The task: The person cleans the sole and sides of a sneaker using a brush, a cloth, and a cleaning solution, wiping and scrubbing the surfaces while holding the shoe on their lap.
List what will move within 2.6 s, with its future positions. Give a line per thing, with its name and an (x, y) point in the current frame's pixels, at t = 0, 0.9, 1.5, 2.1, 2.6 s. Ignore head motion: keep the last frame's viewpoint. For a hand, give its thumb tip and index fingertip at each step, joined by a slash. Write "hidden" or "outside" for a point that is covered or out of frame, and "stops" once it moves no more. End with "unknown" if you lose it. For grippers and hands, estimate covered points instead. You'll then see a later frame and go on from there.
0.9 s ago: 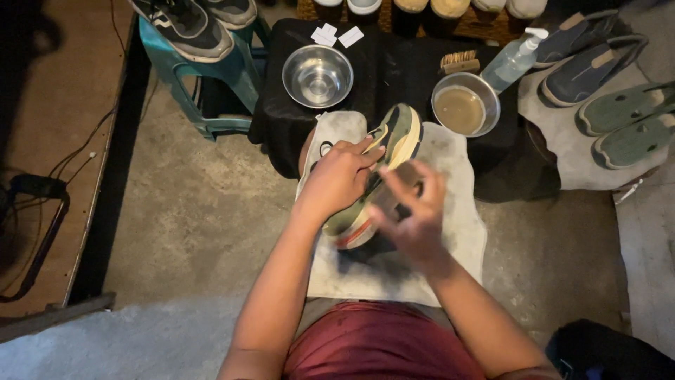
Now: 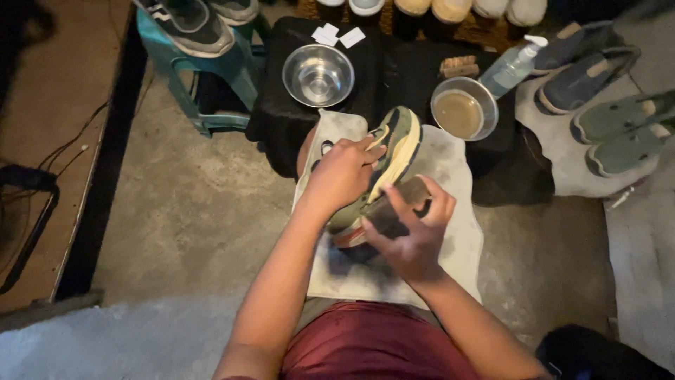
dark wooden scrub brush: (398, 209) (397, 201) (364, 238) (409, 181) (413, 174)
right hand: (363, 220)/(386, 188) (363, 215)/(384, 180) (335, 263)/(341, 228) (381, 200)/(399, 163) (380, 192)/(400, 161)

